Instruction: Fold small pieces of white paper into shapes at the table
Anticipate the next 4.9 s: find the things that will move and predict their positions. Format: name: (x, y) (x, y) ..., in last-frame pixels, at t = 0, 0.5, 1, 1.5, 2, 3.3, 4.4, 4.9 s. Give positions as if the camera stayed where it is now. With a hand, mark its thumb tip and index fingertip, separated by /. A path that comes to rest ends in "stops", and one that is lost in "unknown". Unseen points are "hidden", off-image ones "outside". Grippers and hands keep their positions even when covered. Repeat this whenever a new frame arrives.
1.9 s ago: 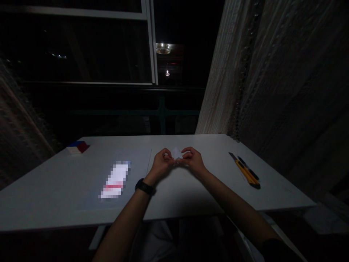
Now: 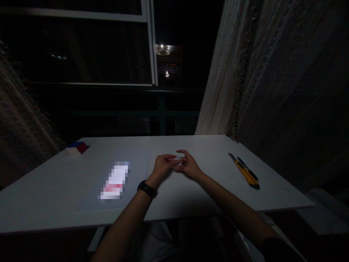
left hand: (180, 162)/(177, 158) (182, 164)/(179, 159) (181, 164)/(178, 159) (179, 160)/(176, 156) (180, 161)/(176, 157) (176, 159)/(176, 164) (176, 156)/(176, 159) (176, 156)/(176, 158)
right hand: (175, 170)/(176, 153) (175, 170)/(176, 158) (175, 169)/(176, 157) (173, 170)/(174, 156) (174, 170)/(176, 157) (177, 158)/(181, 157) (176, 161)/(177, 157) (180, 158)/(178, 152)

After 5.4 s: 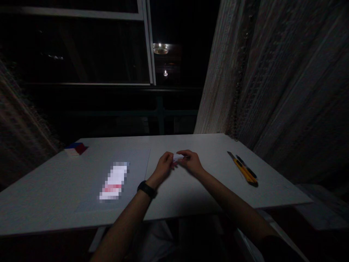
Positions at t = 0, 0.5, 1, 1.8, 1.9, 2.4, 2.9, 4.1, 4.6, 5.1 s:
right hand: (178, 161)/(177, 154) (179, 158)/(178, 155) (177, 160)/(174, 158) stops

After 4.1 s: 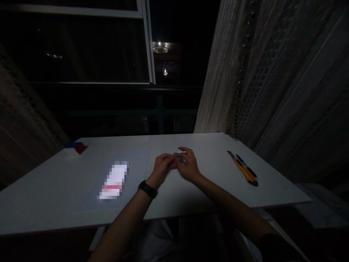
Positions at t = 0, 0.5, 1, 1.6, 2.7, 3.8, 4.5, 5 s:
right hand: (177, 160)/(175, 157) (177, 160)/(174, 157) (175, 160)/(175, 159) (176, 159)/(175, 155) (178, 157)/(177, 156) (177, 157)/(176, 157) (176, 161)/(178, 156) (177, 159)/(183, 152)

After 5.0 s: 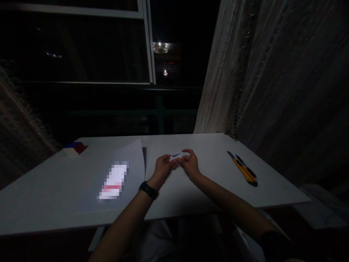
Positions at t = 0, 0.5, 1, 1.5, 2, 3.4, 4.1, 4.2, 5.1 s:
right hand: (177, 160)/(183, 152) (178, 159)/(178, 153) (177, 160)/(178, 153) (179, 157)/(179, 154) (176, 159)/(180, 152) (177, 157)/(178, 160) (176, 157)/(177, 159) (177, 157)/(177, 155) (179, 156)/(176, 160)

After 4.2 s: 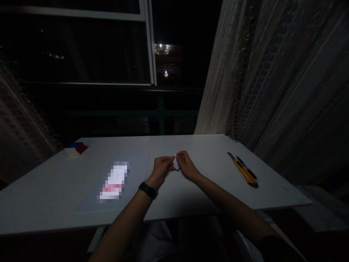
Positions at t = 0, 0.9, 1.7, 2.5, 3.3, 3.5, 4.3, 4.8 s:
right hand: (177, 158)/(177, 156) (179, 157)/(177, 160) (178, 156)/(173, 157) (178, 157)/(174, 159) (177, 158)/(178, 161) (178, 157)/(178, 160) (175, 165)/(176, 162) (174, 168)/(177, 160)

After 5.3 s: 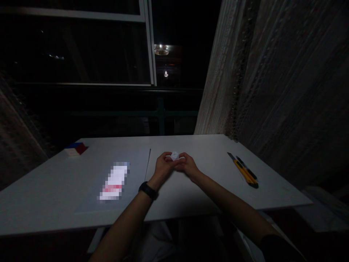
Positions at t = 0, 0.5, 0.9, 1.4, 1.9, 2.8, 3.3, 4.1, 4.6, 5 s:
small folded white paper: (174, 156) (173, 158) (177, 158) (179, 157) (182, 159) (181, 158) (179, 157) (182, 162) stops
left hand: (181, 162)/(174, 156) (179, 164)/(172, 157) (179, 165)/(173, 159) (179, 164)/(175, 162) (180, 166)/(176, 165) (180, 164)/(176, 164) (179, 162)/(175, 163) (181, 166)/(178, 167) stops
right hand: (175, 167)/(179, 158) (176, 167)/(177, 159) (176, 161)/(178, 159) (178, 163)/(178, 154) (176, 163)/(180, 160) (178, 164)/(177, 156) (179, 164)/(178, 155) (179, 166)/(182, 164) stops

